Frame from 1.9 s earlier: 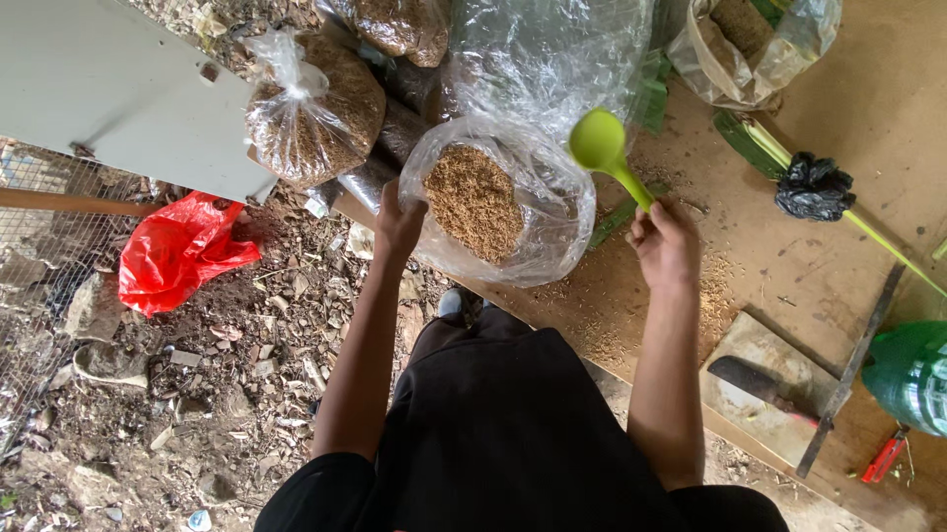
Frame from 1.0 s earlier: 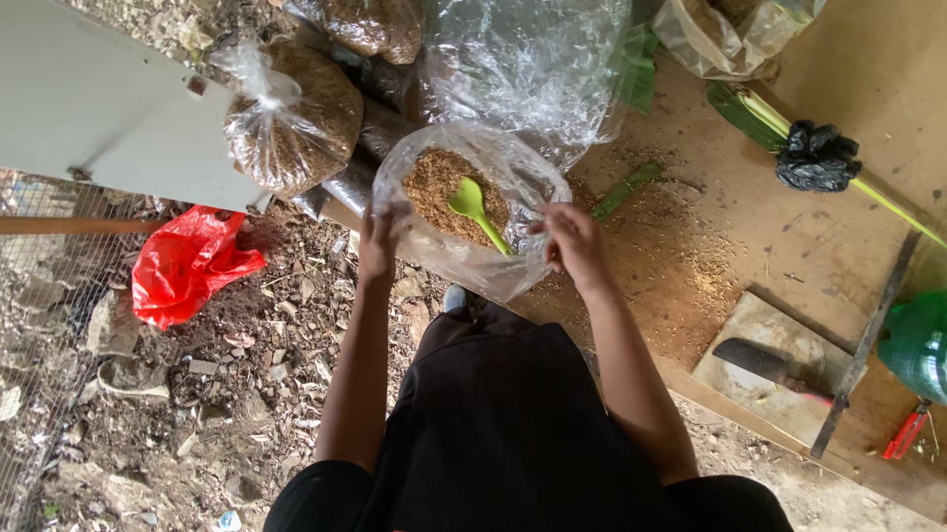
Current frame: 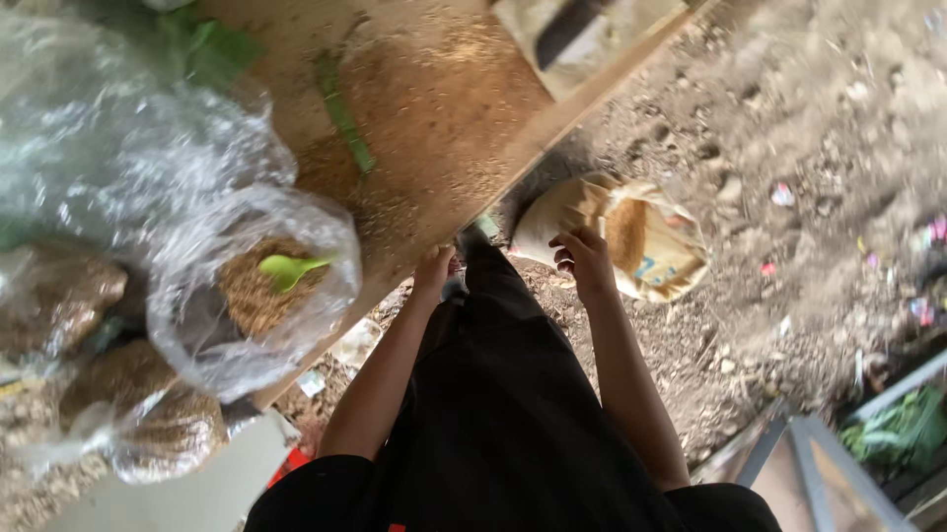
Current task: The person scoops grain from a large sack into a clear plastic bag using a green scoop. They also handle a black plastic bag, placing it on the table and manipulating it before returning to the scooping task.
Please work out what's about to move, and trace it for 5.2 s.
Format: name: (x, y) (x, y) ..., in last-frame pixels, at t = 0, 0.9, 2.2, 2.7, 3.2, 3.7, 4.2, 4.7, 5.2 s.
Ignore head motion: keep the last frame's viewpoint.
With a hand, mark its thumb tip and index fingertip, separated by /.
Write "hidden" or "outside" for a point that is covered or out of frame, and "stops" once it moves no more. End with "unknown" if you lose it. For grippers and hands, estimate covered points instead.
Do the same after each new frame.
large beige grain sack: (614, 236) (651, 246) (606, 252) (667, 305) (760, 244) (497, 42) outside outside outside
left hand: (453, 244)/(458, 260) (573, 270)/(570, 275) (530, 263)/(527, 258) (534, 280)/(527, 268) (476, 195)/(479, 145) outside outside outside outside
right hand: (563, 237)/(561, 241) (649, 296)/(644, 297) (641, 251)/(633, 258) (761, 303)/(747, 281) outside outside outside (479, 50)/(490, 26) (555, 151)/(550, 137)

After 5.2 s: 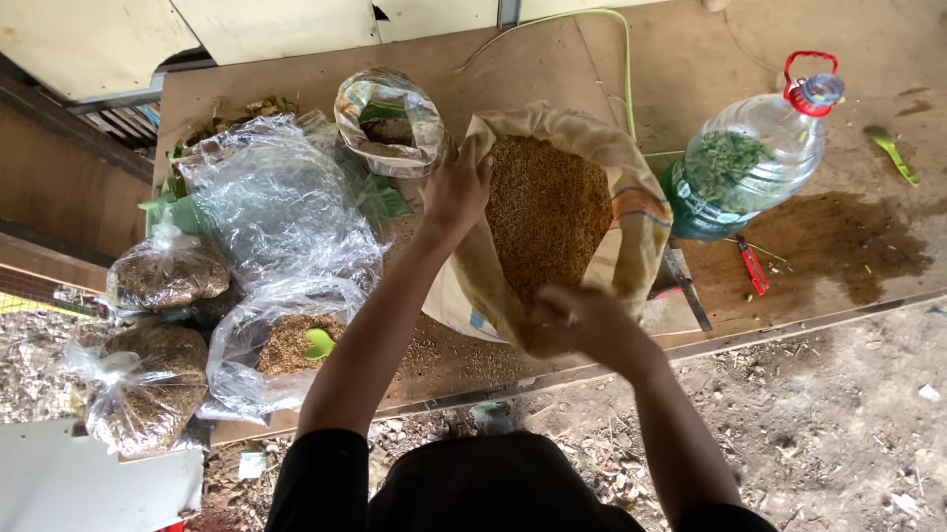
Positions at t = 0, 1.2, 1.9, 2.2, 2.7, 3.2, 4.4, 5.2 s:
large beige grain sack: (545, 229) (533, 260) (531, 249) (529, 247) (522, 224) (527, 226) (530, 210) (551, 232)
left hand: (489, 157)/(474, 140) (466, 199)/(473, 177) (443, 160)/(441, 175) (425, 169)/(434, 170) (424, 152)/(429, 170) (443, 150)/(427, 147) (438, 191)/(450, 192) (430, 218)/(427, 214)
right hand: (547, 329)/(548, 323) (598, 260)/(598, 262) (585, 167)/(573, 130) (588, 153)/(582, 150) (580, 148)/(592, 118) (541, 215)/(541, 173) (597, 296)/(592, 303) (558, 272)/(544, 280)

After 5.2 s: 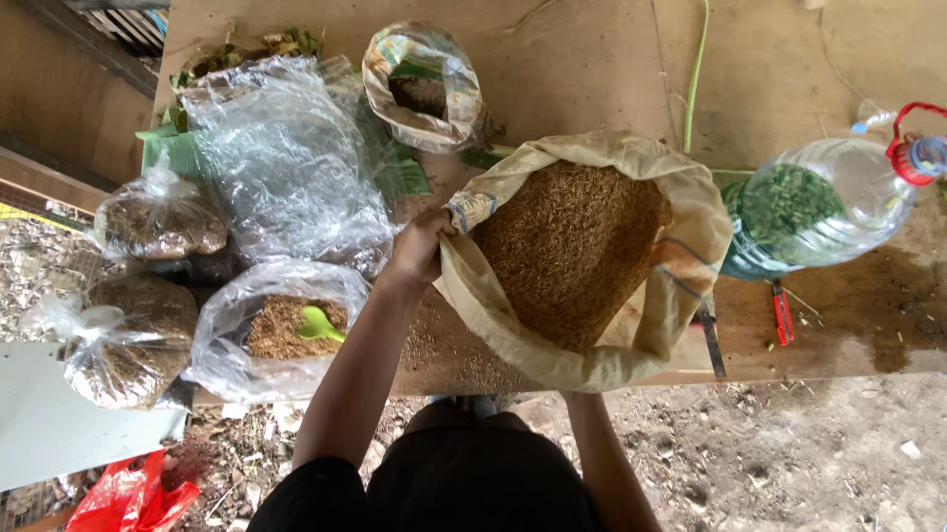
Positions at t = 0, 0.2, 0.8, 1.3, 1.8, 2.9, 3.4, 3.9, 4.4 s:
large beige grain sack: (577, 259) (572, 247) (540, 190) (550, 190) (543, 207) (529, 190) (526, 177) (535, 190) (530, 190)
left hand: (450, 228)/(447, 222) (442, 213)/(442, 205) (429, 194)/(430, 192) (448, 194)/(445, 161) (450, 208)/(447, 173) (428, 200)/(425, 181) (437, 185)/(412, 148) (431, 223)/(434, 202) (428, 194)/(442, 194)
right hand: (574, 296)/(557, 298) (564, 271)/(547, 272) (630, 270)/(633, 270) (591, 221)/(588, 211) (562, 253)/(559, 244) (636, 242)/(623, 223) (648, 230)/(642, 211) (617, 204)/(608, 193) (587, 229)/(587, 219)

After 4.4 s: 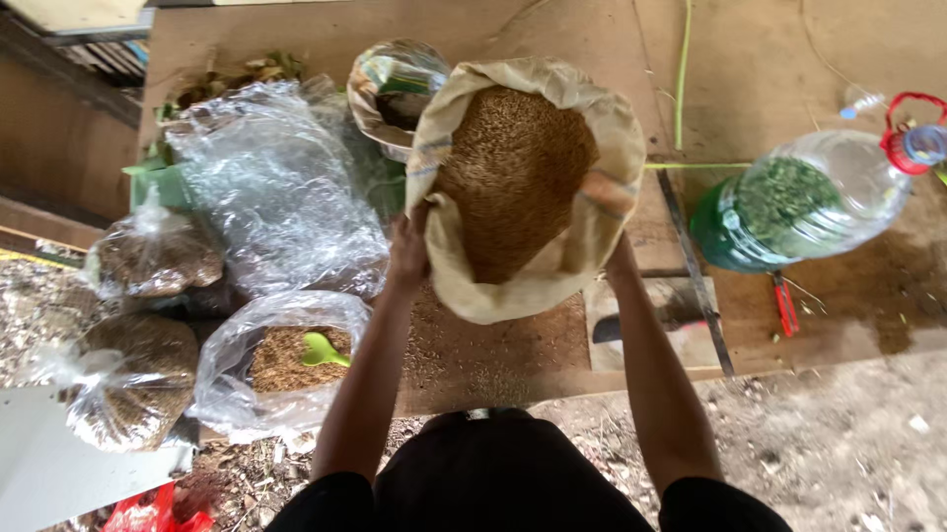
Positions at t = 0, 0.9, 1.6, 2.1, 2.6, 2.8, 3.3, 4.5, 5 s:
large beige grain sack: (521, 189) (509, 188) (518, 193) (517, 188) (519, 182) (504, 188) (494, 193) (475, 208) (477, 196)
cleaver with red handle: (629, 328) (629, 328) (629, 328) (629, 328) (629, 328) (629, 328) (629, 328) (655, 297) (641, 285)
square beige tile: (651, 324) (651, 324) (651, 324) (651, 324) (651, 324) (651, 324) (651, 324) (643, 309) (638, 301)
left hand: (417, 204)/(432, 201) (412, 170)/(413, 157) (408, 152)/(387, 121) (406, 149)/(377, 118) (481, 210)/(433, 152) (451, 238)/(417, 195) (430, 245)/(405, 205) (397, 261)/(366, 229) (401, 250)/(373, 218)
right hand: (582, 223)/(581, 212) (581, 257)/(592, 233) (610, 229)/(641, 203) (627, 223)/(659, 192) (601, 218)/(611, 190) (599, 238)/(604, 207) (603, 331)/(607, 324) (629, 339)/(636, 337) (634, 325)/(648, 297)

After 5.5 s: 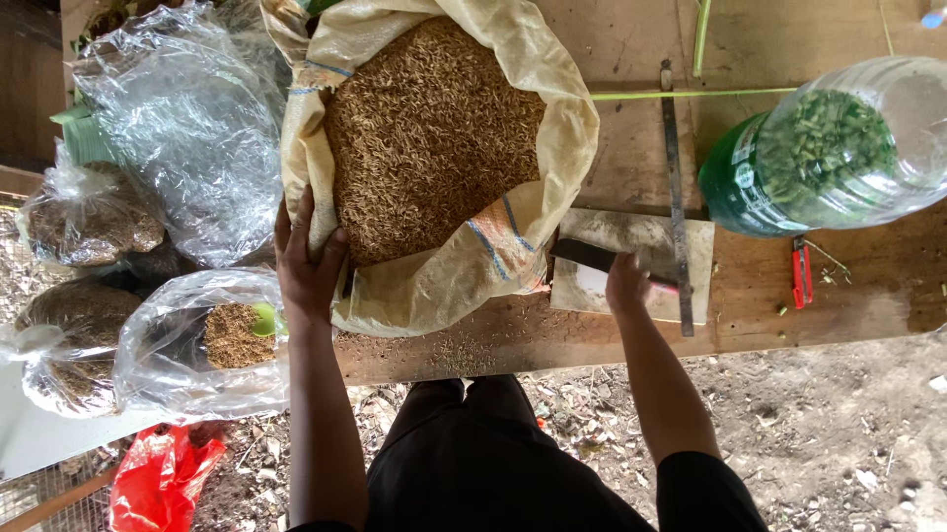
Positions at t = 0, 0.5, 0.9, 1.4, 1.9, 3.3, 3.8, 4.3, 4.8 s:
green plastic scoop: (266, 321) (266, 321) (266, 321) (266, 321) (266, 321) (266, 321) (266, 321) (312, 308) (371, 270)
open clear plastic bag of grain: (207, 343) (207, 343) (207, 343) (207, 343) (207, 343) (207, 343) (207, 343) (207, 343) (308, 324)
large beige grain sack: (434, 160) (436, 159) (441, 157) (451, 157) (449, 154) (479, 154) stops
cleaver with red handle: (607, 263) (591, 194) (620, 185) (596, 238) hidden (608, 242) stops
long dark metal blade: (676, 199) (640, 174) (645, 202) stops
left hand: (344, 229)/(307, 192) (344, 225)/(307, 189) (342, 227)/(310, 193) (348, 229)/(319, 194) (344, 226)/(308, 184) (257, 280)/(259, 282) (242, 338)/(242, 337) (213, 354)/(180, 341) (238, 303)/(250, 294)
right hand: (615, 268)/(627, 249) (586, 209)/(591, 201) (577, 181)/(575, 173) (527, 193)/(532, 183) (577, 205)/(584, 199) (402, 336)/(393, 327) (268, 361)/(269, 350) (349, 327)/(355, 314) (401, 286)/(407, 265)

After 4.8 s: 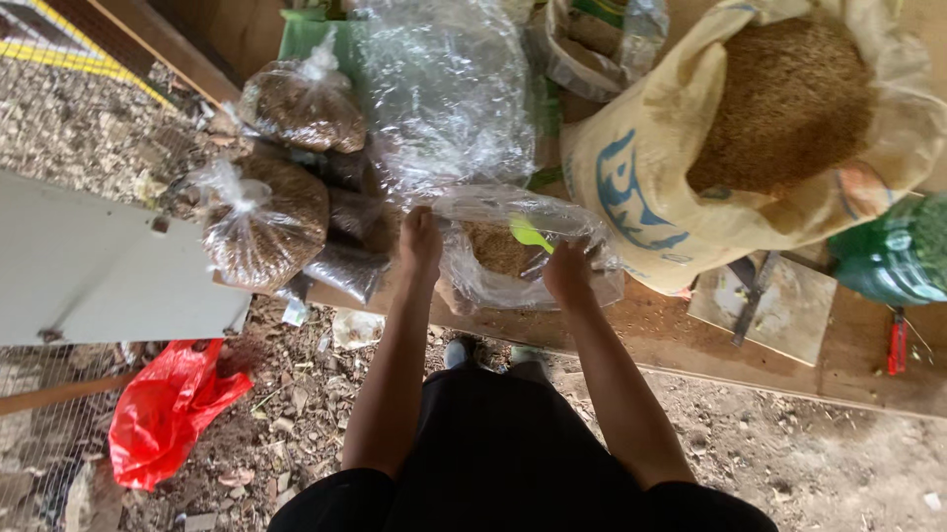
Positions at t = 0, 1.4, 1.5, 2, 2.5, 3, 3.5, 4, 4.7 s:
green plastic scoop: (534, 236) (801, 142) (795, 145) (828, 152) (805, 164) (883, 128) (698, 170) (547, 254) (572, 221)
open clear plastic bag of grain: (518, 251) (531, 281) (531, 281) (531, 281) (531, 281) (531, 281) (531, 281) (531, 281) (515, 255)
left hand: (426, 218)/(436, 215) (760, 123)/(744, 62) (764, 130)/(752, 67) (784, 157)/(784, 88) (806, 136)/(794, 106) (873, 97)/(880, 55) (668, 157)/(683, 97) (534, 242)/(530, 226) (497, 219)/(474, 189)
right hand: (556, 259)/(564, 244) (800, 183)/(800, 183) (793, 183)/(795, 183) (810, 201)/(807, 201) (815, 187)/(797, 195) (884, 171)/(854, 191) (716, 214)/(696, 236) (565, 283)/(565, 278) (585, 255)/(593, 238)

